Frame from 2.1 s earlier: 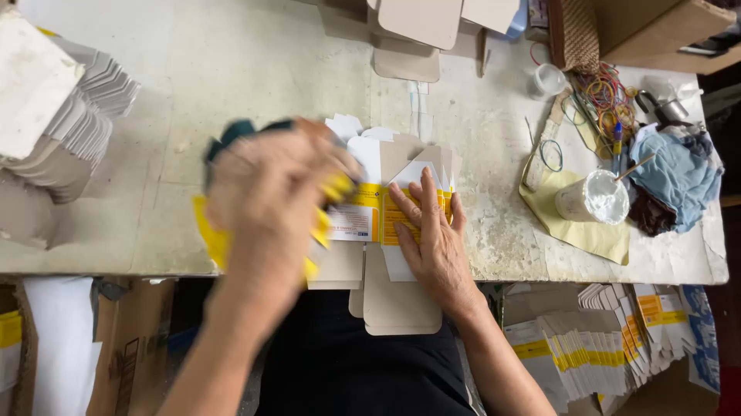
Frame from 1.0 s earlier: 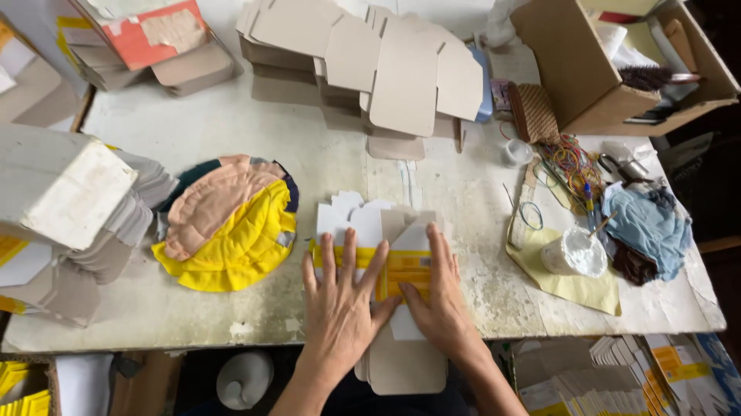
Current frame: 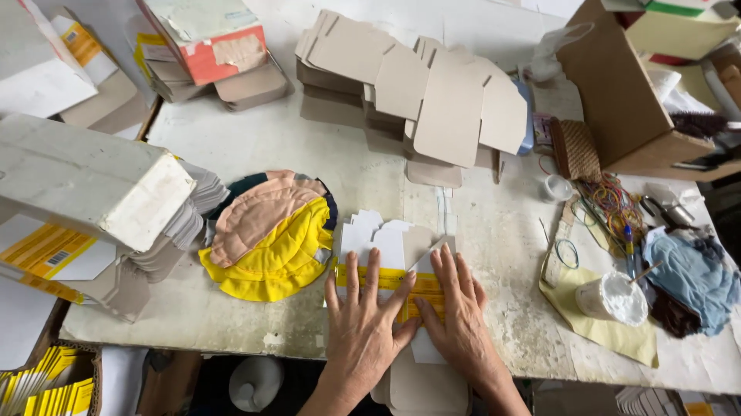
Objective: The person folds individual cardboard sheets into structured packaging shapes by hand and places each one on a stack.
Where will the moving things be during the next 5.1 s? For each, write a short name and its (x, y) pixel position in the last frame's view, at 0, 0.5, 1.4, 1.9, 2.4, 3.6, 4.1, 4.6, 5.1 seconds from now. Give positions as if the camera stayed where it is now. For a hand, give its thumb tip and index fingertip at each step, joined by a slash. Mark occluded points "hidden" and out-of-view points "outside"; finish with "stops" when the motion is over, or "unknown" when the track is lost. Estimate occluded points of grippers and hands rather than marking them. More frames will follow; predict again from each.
die-cut carton sheet with yellow print: (426, 92) (426, 92) (431, 108) (404, 303) (397, 301) (428, 319) (434, 319) (433, 319) (427, 317)
left hand: (419, 324)/(414, 275) (421, 333)/(415, 284) (421, 339)/(418, 289) (406, 332)/(396, 303) (392, 335)/(388, 323) (394, 327)/(388, 286) (404, 337)/(398, 295) stops
right hand: (421, 302)/(438, 254) (436, 199)/(471, 119) (495, 146)/(480, 106) (416, 324)/(426, 274) (401, 334)/(409, 278) (407, 331)/(438, 265) (623, 327)/(609, 310) (649, 352)/(624, 316) (451, 321)/(444, 296)

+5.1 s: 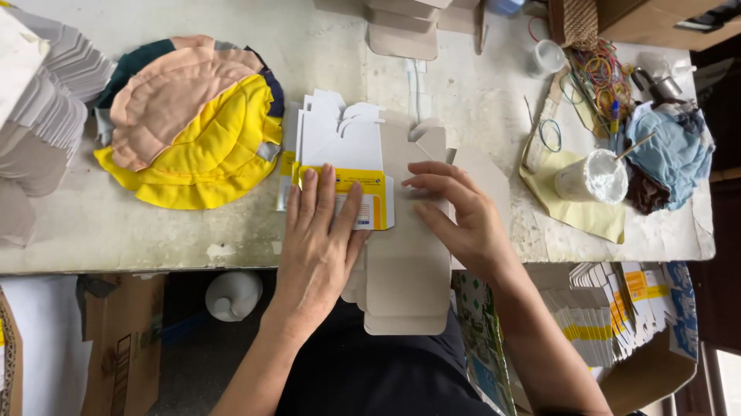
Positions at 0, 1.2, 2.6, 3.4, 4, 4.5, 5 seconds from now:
yellow and peach cloth pad: (191, 122) (191, 122) (191, 122) (181, 121) (302, 236) (129, 179) (129, 179)
die-cut carton sheet with yellow print: (394, 208) (391, 206) (376, 207) stops
left hand: (368, 229)/(353, 187) (371, 233)/(355, 186) (367, 230)/(352, 183) (235, 133)/(245, 98) (363, 259)/(366, 221) (336, 207)/(337, 152) (371, 207)/(362, 153)
right hand: (422, 211)/(415, 182) (424, 199)/(385, 184) (401, 212)/(443, 142) (393, 213)/(419, 154) (392, 213)/(405, 158) (386, 211)/(407, 153) (389, 210)/(401, 155)

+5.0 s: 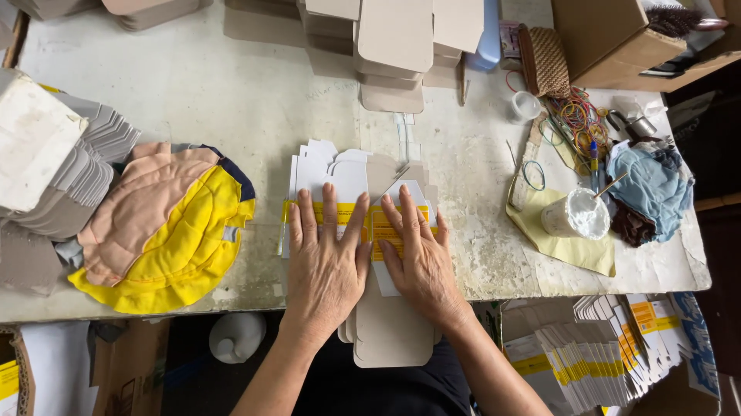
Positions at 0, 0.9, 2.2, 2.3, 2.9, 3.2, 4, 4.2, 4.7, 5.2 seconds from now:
die-cut carton sheet with yellow print: (391, 25) outside (352, 228) (354, 230) (358, 229) (380, 241) (387, 244) stops
left hand: (368, 242)/(358, 195) (367, 239)/(372, 205) (363, 254)/(357, 240) (365, 254)/(358, 240) (300, 281)/(301, 271) (332, 250)/(331, 201) (361, 263)/(343, 216) stops
right hand: (386, 245)/(394, 196) (399, 69)/outside (404, 281)/(401, 207) (385, 245)/(393, 184) (363, 265)/(379, 200) (401, 249)/(432, 187) (374, 266)/(402, 196) stops

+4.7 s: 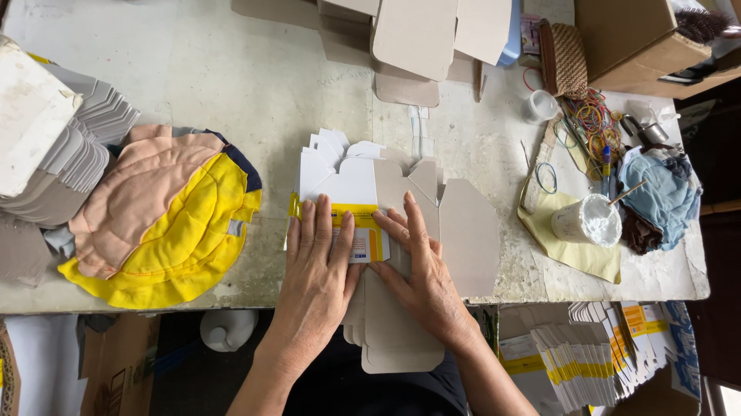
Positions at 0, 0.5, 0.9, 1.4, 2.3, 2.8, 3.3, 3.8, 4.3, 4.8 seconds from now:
right hand: (375, 268)/(410, 196) (374, 265)/(409, 196) (374, 267)/(409, 197) (377, 266)/(410, 196) (617, 273)/(602, 233) (611, 258)/(599, 233) (614, 257)/(612, 230) (409, 237)/(395, 223) (407, 223)/(396, 215) (410, 230)/(394, 221)

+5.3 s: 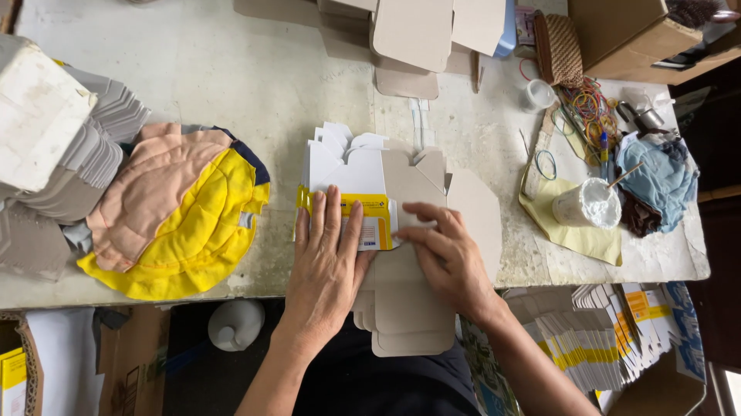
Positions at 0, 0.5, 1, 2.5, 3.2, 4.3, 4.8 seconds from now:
die-cut carton sheet with yellow print: (399, 232) (400, 238) (399, 237) (402, 238) (400, 240) (380, 240) (381, 240)
right hand: (419, 244)/(401, 235) (421, 241)/(402, 234) (417, 234)/(398, 226) (430, 233)/(399, 215) (475, 247)/(551, 170) (392, 248)/(415, 197) (392, 247)/(416, 196)

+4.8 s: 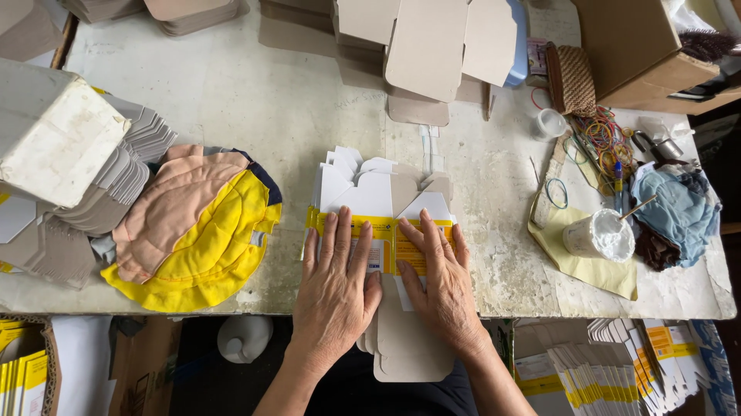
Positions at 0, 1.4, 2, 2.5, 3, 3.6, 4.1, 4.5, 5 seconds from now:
right hand: (402, 262)/(426, 213) (400, 265)/(425, 215) (400, 266)/(419, 216) (397, 263)/(423, 213) (400, 264)/(422, 214) (403, 264)/(423, 214) (400, 258)/(412, 214) (400, 262)/(421, 212) (408, 262)/(411, 221)

